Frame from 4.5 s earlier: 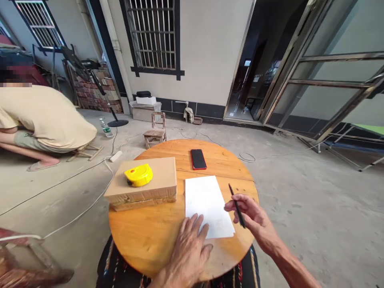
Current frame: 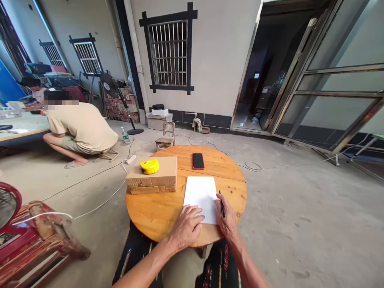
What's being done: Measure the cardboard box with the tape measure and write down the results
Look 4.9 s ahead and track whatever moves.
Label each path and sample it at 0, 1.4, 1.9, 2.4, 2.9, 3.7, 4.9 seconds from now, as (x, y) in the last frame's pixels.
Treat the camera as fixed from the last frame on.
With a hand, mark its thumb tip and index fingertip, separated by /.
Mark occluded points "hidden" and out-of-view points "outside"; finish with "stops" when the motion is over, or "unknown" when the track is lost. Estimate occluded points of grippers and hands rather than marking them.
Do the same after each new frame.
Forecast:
black pen: (221, 205) (208, 190) (206, 192) stops
left hand: (198, 223)/(206, 220) (187, 206)/(191, 208) (188, 202)/(192, 205) (189, 201)/(192, 202) (187, 201)/(191, 205) (188, 202)/(191, 205) (188, 202)/(192, 202)
right hand: (218, 201)/(215, 195) (200, 185)/(198, 189) (195, 189)/(195, 194) stops

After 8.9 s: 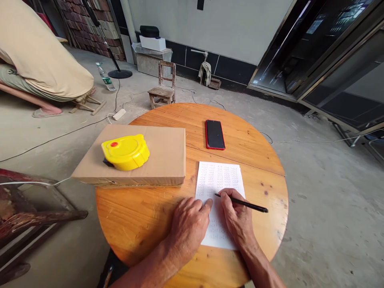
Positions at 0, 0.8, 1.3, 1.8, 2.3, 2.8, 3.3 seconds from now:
black pen: (242, 202) (238, 202) (240, 203) (240, 207) (228, 201) stops
left hand: (203, 210)/(211, 202) (202, 209)/(211, 203) (202, 210)/(211, 203) (203, 213)/(209, 208) (192, 243)/(203, 236) (196, 247)/(207, 230) (96, 225)/(94, 204)
right hand: (223, 192)/(219, 198) (220, 193)/(216, 199) (221, 193)/(218, 200) (231, 192)/(226, 182) (253, 225)/(242, 208) (251, 238)/(245, 221) (161, 186)/(165, 153)

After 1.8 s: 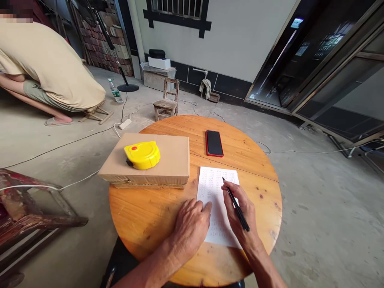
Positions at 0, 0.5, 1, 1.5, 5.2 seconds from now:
black pen: (236, 205) (225, 198) stops
yellow tape measure: (142, 154) (142, 154) (142, 154) (142, 154) (187, 198)
brown cardboard box: (148, 162) (148, 162) (148, 162) (148, 162) (156, 193)
left hand: (203, 213)/(209, 209) (194, 238)/(203, 233) (198, 242)/(207, 227) (117, 214)/(116, 196) (101, 201)/(87, 175)
right hand: (228, 192)/(224, 183) (249, 223)/(239, 208) (247, 235)/(242, 221) (171, 181)/(175, 156) (155, 203)/(160, 203)

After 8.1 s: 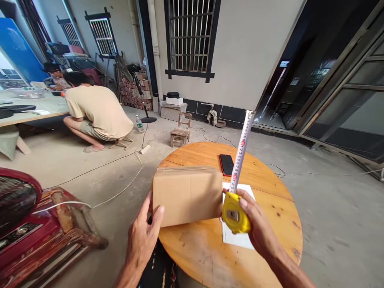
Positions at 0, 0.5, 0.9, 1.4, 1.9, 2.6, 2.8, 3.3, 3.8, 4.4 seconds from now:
black pen: (243, 211) (243, 211) (243, 211) (243, 211) (243, 211) (243, 211) (243, 211) (245, 213) (320, 237) (288, 237)
yellow tape measure: (235, 214) (220, 241) (221, 241) (221, 244) outside (183, 177) (177, 173) (181, 170) stops
brown cardboard box: (187, 196) (185, 183) (186, 181) (187, 181) (184, 179) stops
left hand: (161, 207)/(154, 195) (165, 201)/(162, 187) (166, 199)/(164, 186) (165, 197)/(161, 183) (158, 205)/(155, 197) (181, 211)/(175, 189) (175, 199)/(175, 181) (222, 244)/(235, 235) (232, 254)/(242, 240) (238, 251)/(242, 235)
right hand: (234, 196)/(224, 190) (213, 209)/(208, 223) (215, 218)/(208, 240) (214, 221)/(205, 235) outside/(221, 279) (180, 189)/(185, 174) (174, 179)/(180, 167) (253, 220)/(247, 223) (319, 228)/(296, 228) (265, 221)/(264, 226)

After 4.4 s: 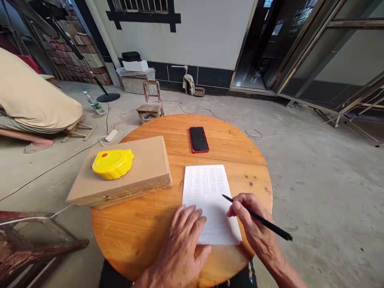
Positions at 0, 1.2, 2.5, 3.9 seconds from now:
black pen: (257, 217) (226, 203) (228, 202) (231, 202)
left hand: (203, 241)/(208, 223) (204, 219)/(211, 209) stops
right hand: (233, 204)/(232, 208) (208, 194)/(207, 201) (210, 193)/(209, 201) (212, 193)/(211, 200)

